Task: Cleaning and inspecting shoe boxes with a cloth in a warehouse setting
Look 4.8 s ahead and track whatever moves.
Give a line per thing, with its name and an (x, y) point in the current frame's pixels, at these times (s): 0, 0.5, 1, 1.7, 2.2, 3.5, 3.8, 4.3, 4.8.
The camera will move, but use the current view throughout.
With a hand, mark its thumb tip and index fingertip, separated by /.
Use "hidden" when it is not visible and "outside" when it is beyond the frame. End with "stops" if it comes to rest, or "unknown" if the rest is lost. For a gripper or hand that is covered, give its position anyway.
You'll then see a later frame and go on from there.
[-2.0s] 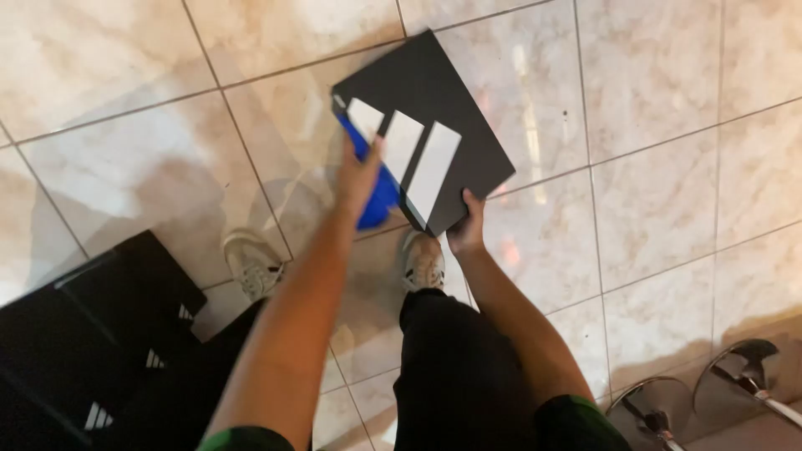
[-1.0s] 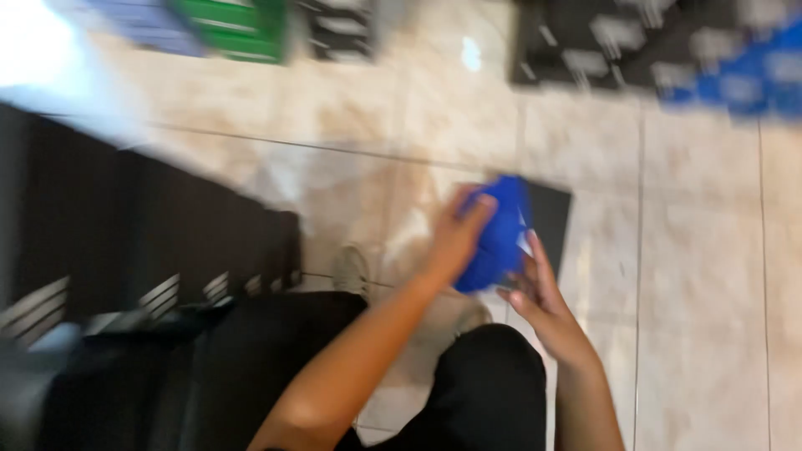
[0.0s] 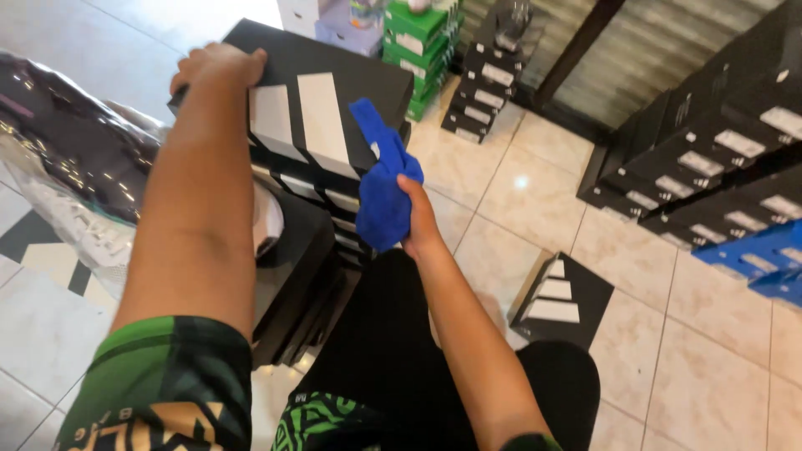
blue cloth: (386, 185) (399, 186) (483, 206) outside (689, 418) (559, 365) (707, 412) outside (488, 445)
black shoe box with white stripes: (301, 100) (306, 113) (403, 111) (573, 375) (596, 389) (579, 409) (561, 399) (564, 367) (580, 384)
right hand: (407, 184)/(385, 182) (419, 181)/(395, 176) (506, 201)/(492, 193) outside (700, 450)/(766, 429) (556, 419)/(556, 370) (686, 440)/(699, 402) outside outside

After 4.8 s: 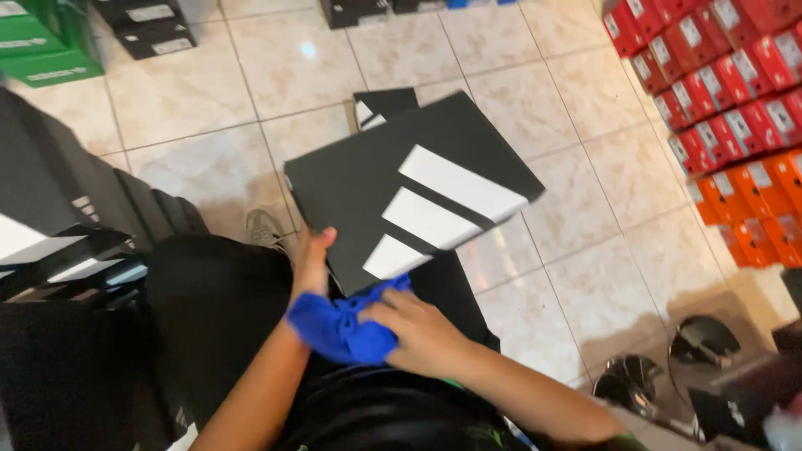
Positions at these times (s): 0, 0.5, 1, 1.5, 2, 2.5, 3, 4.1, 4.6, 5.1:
blue cloth: (345, 326) (359, 144) (483, 114) (552, 175) (515, 144) (593, 184) (333, 188) (590, 245) (594, 254) (580, 296)
black shoe box with white stripes: (414, 190) (430, 200) (415, 193) (447, 230) (440, 227) (423, 220) (417, 238) (434, 253) (429, 251) (441, 250)
left hand: (329, 235)/(326, 205) (359, 239)/(331, 206) (346, 229)/(319, 201) (339, 276)/(322, 220) (351, 315)/(328, 193) (247, 210)/(267, 194) (249, 160)/(285, 123) (336, 338)/(360, 282) (296, 254)/(281, 225) (331, 229)/(308, 206)
right hand: (383, 345)/(368, 316) (387, 182)/(348, 137) (488, 126)/(480, 89) (563, 168)/(556, 161) (545, 170)/(543, 161) (595, 185)/(604, 181) (346, 227)/(335, 220) (584, 181)/(533, 174) (533, 207)/(514, 183) (552, 240)/(523, 250)

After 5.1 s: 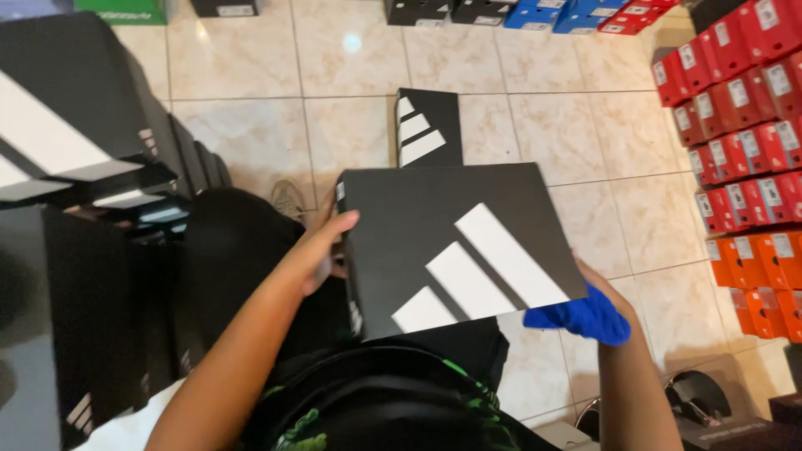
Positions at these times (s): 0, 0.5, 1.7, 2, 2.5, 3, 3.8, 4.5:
blue cloth: (583, 316) (540, 334) (445, 81) (400, 63) (374, 4) outside (377, 5) (378, 67)
black shoe box with white stripes: (457, 248) (481, 229) (349, 72) (344, 34) (343, 10) (349, 3) hidden hidden
left hand: (362, 207)/(339, 185) (410, 244)/(356, 216) (313, 37)/(284, 28) outside outside outside outside (371, 55)/(373, 58)
right hand: (564, 258)/(533, 265) (545, 263)/(511, 258) (431, 60)/(414, 71) (399, 26)/(394, 59) outside outside outside/(387, 8) (385, 70)/(391, 67)

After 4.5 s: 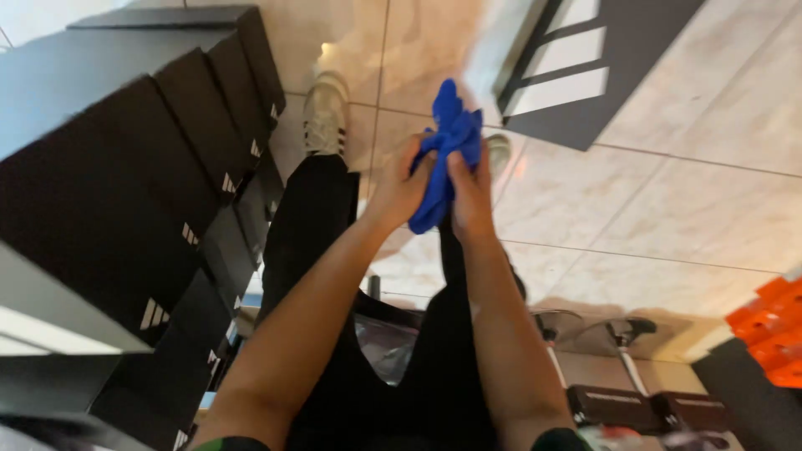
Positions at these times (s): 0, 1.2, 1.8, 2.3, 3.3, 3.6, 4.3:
blue cloth: (446, 153) outside outside (20, 230) outside (501, 417) outside
black shoe box with white stripes: (69, 251) (69, 251) outside outside (377, 378) (417, 309) (397, 410)
left hand: (439, 153)/(441, 152) outside/(22, 217) (10, 256)/(8, 194) outside outside/(338, 391) (197, 413)/(215, 326) (285, 412)/(309, 346)
right hand: (454, 155)/(478, 128) outside outside outside/(12, 174) outside (513, 415)/(538, 412) outside

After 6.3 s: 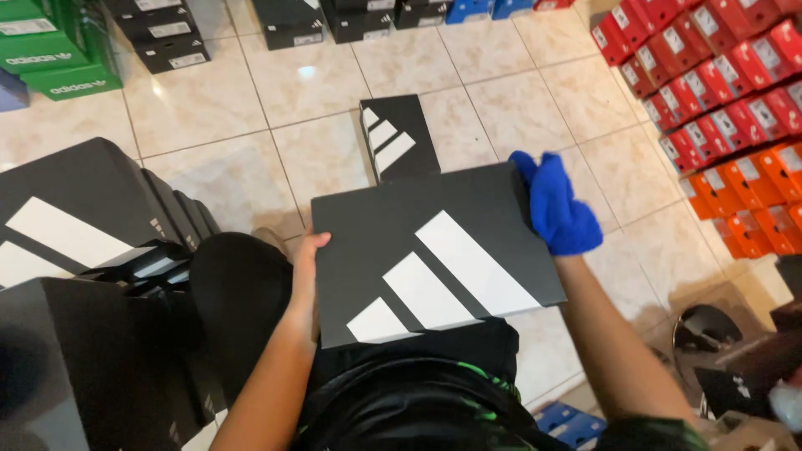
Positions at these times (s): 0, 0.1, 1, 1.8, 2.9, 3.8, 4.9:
blue cloth: (556, 207) (570, 244) (503, 324) (404, 229) (341, 232) (449, 180) (449, 203)
black shoe box with white stripes: (435, 254) (435, 258) (450, 214) (460, 250) (470, 255) (458, 243) (445, 234)
left hand: (327, 237)/(323, 213) (325, 235)/(325, 218) (357, 221)/(321, 199) (408, 270)/(408, 222) (336, 258)/(322, 208) (426, 215)/(438, 213) (449, 212)/(449, 211)
right hand: (533, 163)/(541, 162) (556, 199)/(540, 188) (506, 316)/(524, 263) (447, 253)/(449, 199) (480, 359)/(453, 260) (540, 164)/(485, 121) (477, 163)/(435, 131)

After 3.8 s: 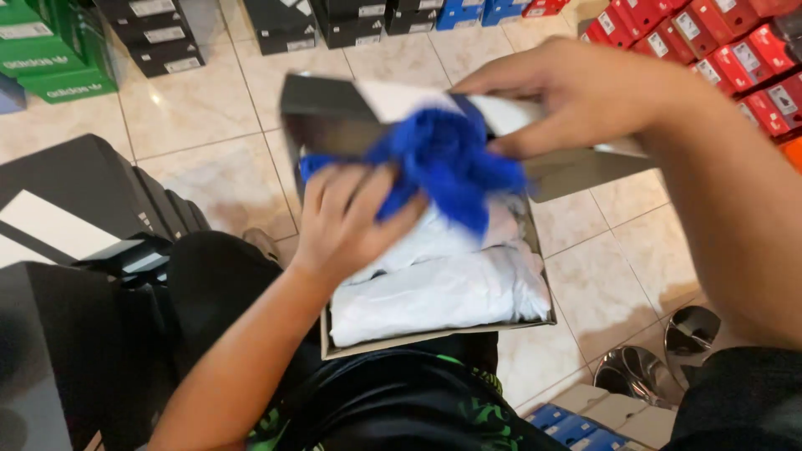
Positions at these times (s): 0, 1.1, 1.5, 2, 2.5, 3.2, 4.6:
blue cloth: (426, 163) (429, 188) (371, 170) (289, 234) (285, 293) (299, 240) (342, 357)
black shoe box with white stripes: (432, 225) (419, 216) (421, 222) (416, 255) (423, 250) (447, 168) (437, 205)
left hand: (404, 198)/(414, 194) (429, 198)/(429, 196) (334, 184)/(346, 169) (169, 200)/(151, 199) (299, 223)/(315, 225) (272, 204)/(276, 192) (348, 279)/(337, 260)
right hand: (514, 146)/(461, 103) (451, 143)/(411, 112) (487, 155)/(440, 113) (448, 346)/(411, 297) (473, 321)/(447, 267) (560, 221)/(525, 226) (495, 260)/(484, 246)

